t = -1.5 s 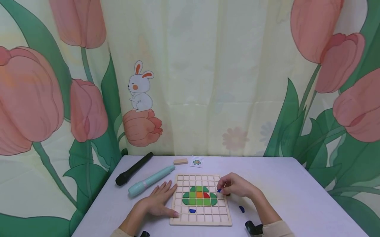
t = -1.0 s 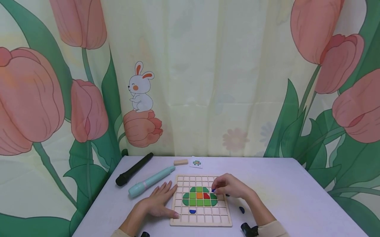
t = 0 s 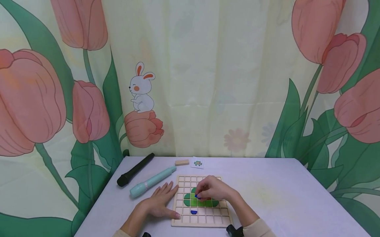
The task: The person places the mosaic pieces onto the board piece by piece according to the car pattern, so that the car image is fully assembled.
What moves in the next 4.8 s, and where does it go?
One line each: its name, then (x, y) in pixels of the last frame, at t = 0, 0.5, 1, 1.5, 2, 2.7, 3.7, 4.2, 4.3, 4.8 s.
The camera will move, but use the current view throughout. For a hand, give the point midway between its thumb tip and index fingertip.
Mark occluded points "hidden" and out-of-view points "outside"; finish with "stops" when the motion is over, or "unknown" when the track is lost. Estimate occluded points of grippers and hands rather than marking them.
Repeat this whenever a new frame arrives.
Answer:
blue semicircle mosaic piece: (197, 196) (195, 203) (193, 208) stops
right hand: (198, 198) (196, 205) (195, 209) (195, 210) (195, 209) (204, 192) (230, 193) (232, 197) stops

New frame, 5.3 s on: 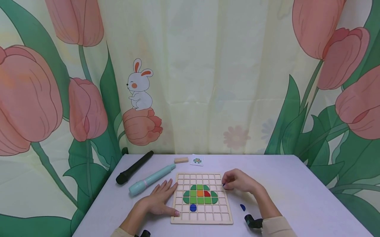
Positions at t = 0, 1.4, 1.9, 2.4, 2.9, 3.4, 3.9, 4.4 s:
blue semicircle mosaic piece: (224, 186) (209, 207) stops
right hand: (225, 187) (208, 206) (207, 209) (208, 211) (211, 198) (226, 191) (240, 199) (244, 208)

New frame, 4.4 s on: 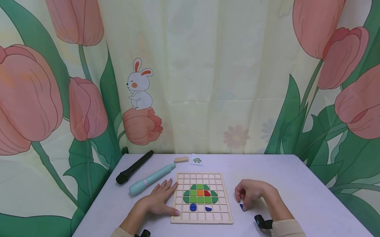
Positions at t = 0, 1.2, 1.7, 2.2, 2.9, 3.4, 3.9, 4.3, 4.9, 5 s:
blue semicircle mosaic piece: (242, 206) (227, 192) (219, 189) (213, 192) (208, 200) (209, 206) stops
right hand: (244, 207) (228, 192) (220, 190) (214, 192) (211, 202) (208, 207) stops

